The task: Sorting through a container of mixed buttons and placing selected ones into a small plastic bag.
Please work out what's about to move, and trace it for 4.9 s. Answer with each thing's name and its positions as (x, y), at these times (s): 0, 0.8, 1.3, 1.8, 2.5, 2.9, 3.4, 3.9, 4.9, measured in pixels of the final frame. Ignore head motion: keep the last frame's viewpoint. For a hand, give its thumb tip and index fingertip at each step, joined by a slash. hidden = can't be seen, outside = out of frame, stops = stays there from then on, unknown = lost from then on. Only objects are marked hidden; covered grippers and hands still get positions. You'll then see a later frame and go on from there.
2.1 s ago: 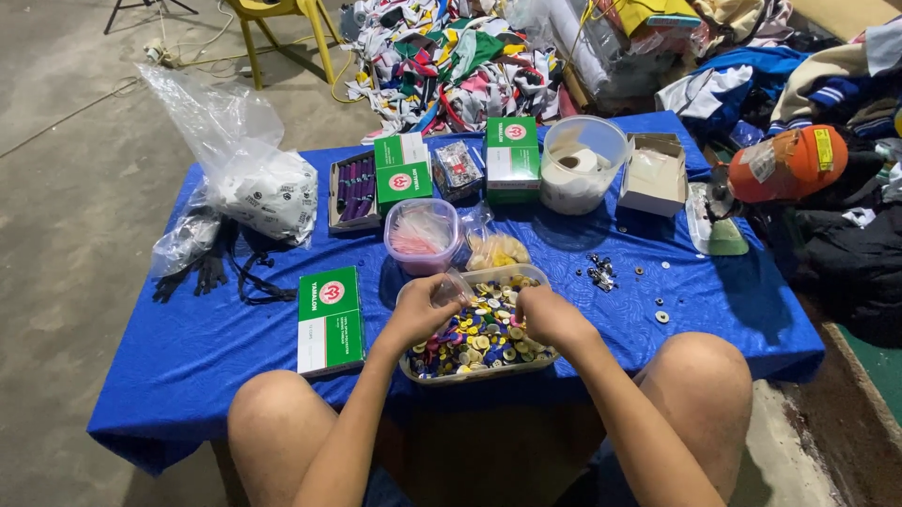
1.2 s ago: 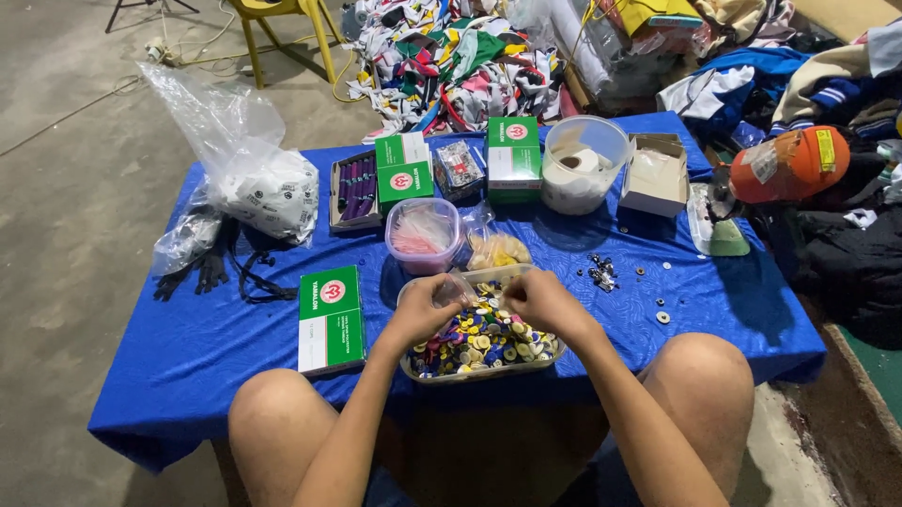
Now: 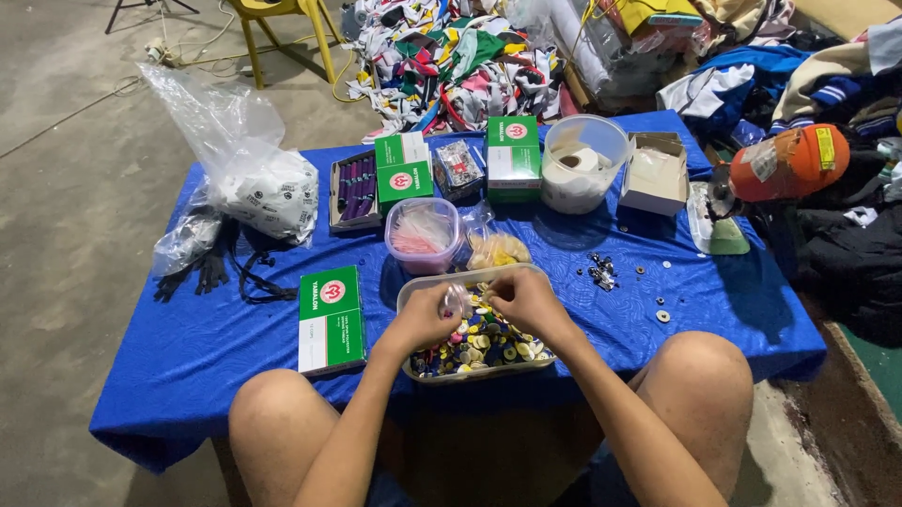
left hand: (464, 322)/(456, 308) (472, 314)/(460, 301) (473, 304)/(464, 283) (476, 308)/(464, 272) (470, 324)/(466, 289) (471, 322)/(465, 292) (474, 315)/(472, 284) (478, 306)/(467, 288) (441, 309)/(438, 307)
right hand: (486, 304)/(484, 295) (472, 309)/(471, 297) (475, 294)/(472, 283) (481, 282)/(481, 268) (477, 297)/(468, 285) (469, 301)/(459, 288) (469, 294)/(470, 293) (472, 278)/(479, 281) (482, 345)/(493, 357)

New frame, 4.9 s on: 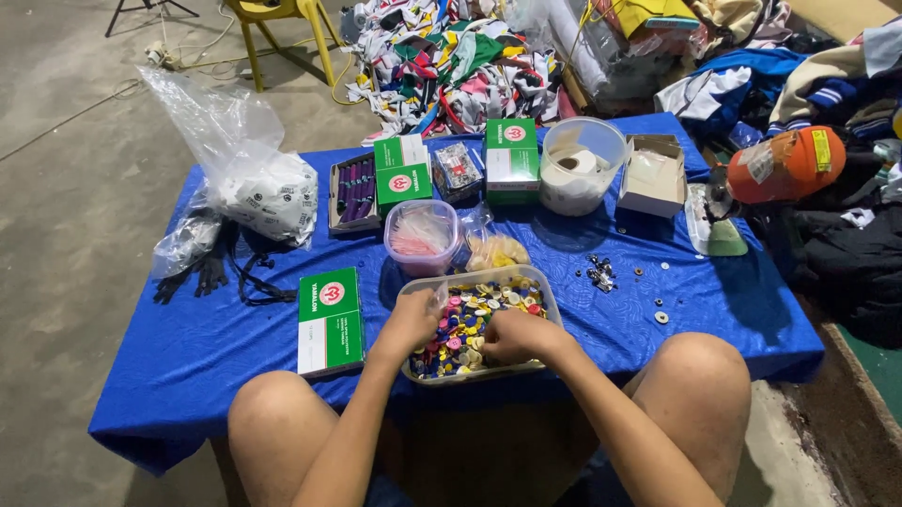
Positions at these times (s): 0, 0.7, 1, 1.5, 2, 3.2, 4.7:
small clear plastic bag: (438, 297) (441, 298) (441, 300) (440, 293) (451, 295) (448, 319) (453, 277)
left hand: (439, 312)/(436, 311) (447, 304)/(452, 306) (454, 308)/(454, 314) (465, 296)/(465, 291) (475, 306)/(466, 290) (461, 277)/(474, 282) (448, 267)/(445, 259)
right hand: (481, 348)/(492, 360) (454, 319)/(448, 302) (458, 318)/(462, 310) (461, 302)/(460, 297) (466, 283)/(467, 281) (464, 281)/(460, 290) (469, 267)/(468, 280)

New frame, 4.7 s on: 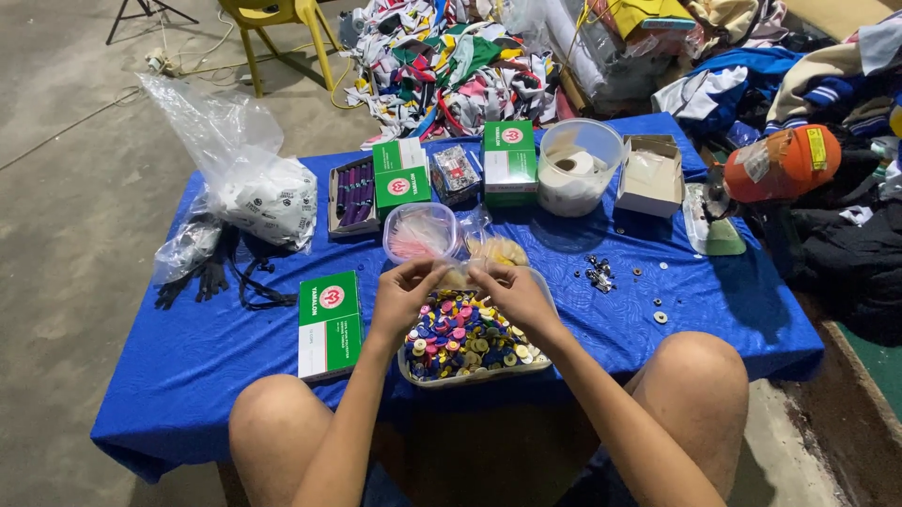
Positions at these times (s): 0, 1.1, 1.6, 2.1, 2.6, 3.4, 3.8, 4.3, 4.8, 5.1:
left hand: (448, 268)/(445, 259) (446, 266)/(448, 256) (453, 279)/(441, 255) (459, 288)/(450, 267) (456, 279)/(448, 260) (455, 279)/(455, 275) (447, 266)/(451, 266) (452, 273)/(452, 267) (456, 275)/(452, 268) (460, 278)/(456, 272)
right hand: (468, 267)/(468, 280) (483, 262)/(469, 268) (478, 263)/(463, 271) (460, 280)/(460, 268) (465, 272)/(470, 280) (472, 278)/(466, 268) (474, 264)/(466, 262) (497, 260)/(466, 268) (468, 286)/(457, 281) (472, 285)/(467, 287)

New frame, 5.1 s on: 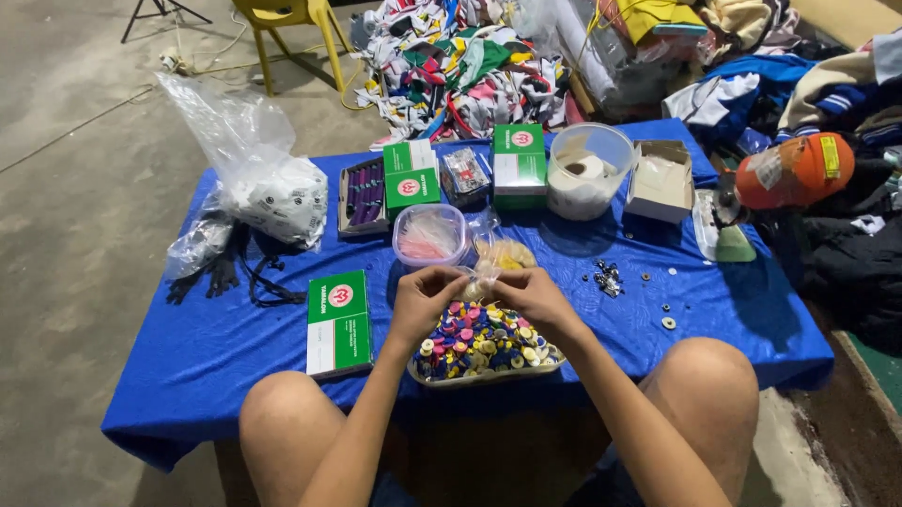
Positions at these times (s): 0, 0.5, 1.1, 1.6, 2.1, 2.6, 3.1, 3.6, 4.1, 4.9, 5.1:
small clear plastic bag: (476, 284) (473, 283) (471, 294) (473, 289) (469, 295) (473, 296) (464, 299) (467, 304) (458, 294) (466, 298) (466, 294)
left hand: (472, 280)/(468, 274) (482, 295)/(469, 278) (483, 316)/(473, 276) (480, 313)/(473, 279) (475, 313)/(472, 286) (475, 308)/(474, 283) (473, 311)/(477, 276) (480, 317)/(482, 272) (467, 312)/(461, 282) (485, 314)/(473, 289) (485, 309)/(475, 281)
right hand: (484, 287)/(478, 288) (487, 279)/(491, 273) (475, 278)/(480, 269) (498, 261)/(501, 261) (495, 292)/(480, 289) (506, 285)/(484, 287) (475, 312)/(466, 304) (477, 316)/(466, 304) (492, 277)/(490, 272) (479, 291)/(476, 280) (483, 283)/(481, 277)

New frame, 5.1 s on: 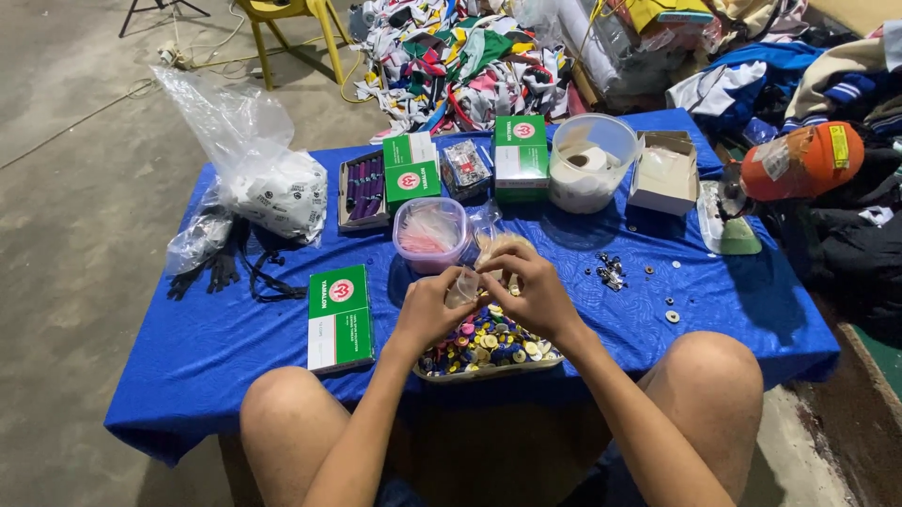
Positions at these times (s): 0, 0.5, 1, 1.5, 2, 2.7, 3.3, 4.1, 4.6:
small clear plastic bag: (464, 287) (425, 278) (462, 337) (461, 347) (460, 348) (454, 360) (468, 346) (460, 332) (452, 333)
left hand: (483, 303)/(474, 274) (444, 262)/(445, 274) (473, 344)/(465, 330) (475, 347)/(463, 334) (471, 344)/(462, 334) (483, 348)/(473, 359) (488, 356)/(483, 329) (479, 343)/(465, 318) (466, 330)/(458, 316)
right hand: (481, 277)/(479, 270) (471, 344)/(462, 324) (509, 331)/(506, 316) (539, 352)/(537, 349) (514, 359)/(516, 349) (501, 359)/(507, 363) (489, 334)/(488, 333) (523, 336)/(529, 330) (499, 332)/(484, 316)

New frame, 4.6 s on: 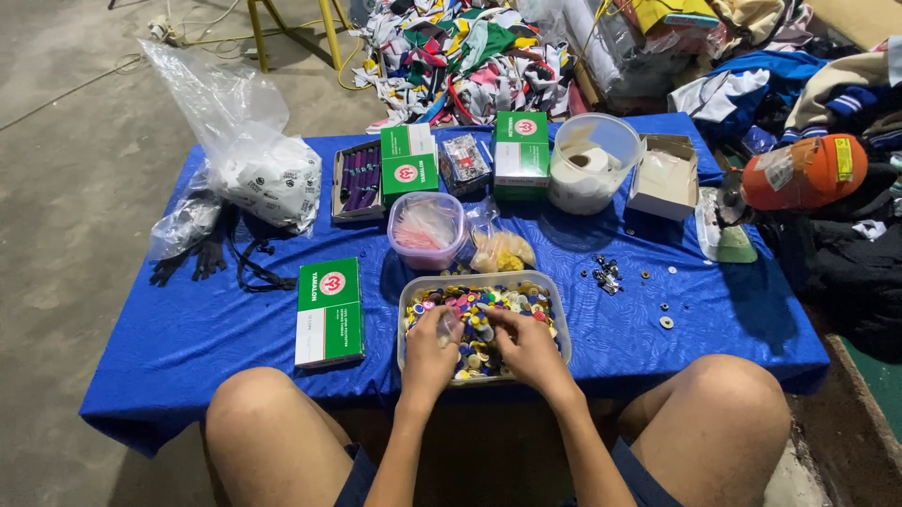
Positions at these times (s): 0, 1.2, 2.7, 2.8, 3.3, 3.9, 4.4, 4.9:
small clear plastic bag: (448, 328) (459, 333) (452, 327) (445, 327) (459, 349) (453, 330) (448, 325) (439, 322)
left hand: (462, 326)/(454, 311) (481, 334)/(475, 320) (461, 320)/(460, 310) (458, 318)/(458, 312) (478, 375)/(460, 341) (465, 333)/(458, 323) (464, 320)/(455, 310) (454, 320)/(449, 314)
right hand: (496, 330)/(482, 312) (484, 327)/(476, 310) (494, 331)/(476, 313) (498, 331)/(485, 312) (489, 358)/(510, 330) (485, 339)/(495, 314) (488, 332)/(486, 306) (470, 345)/(480, 309)

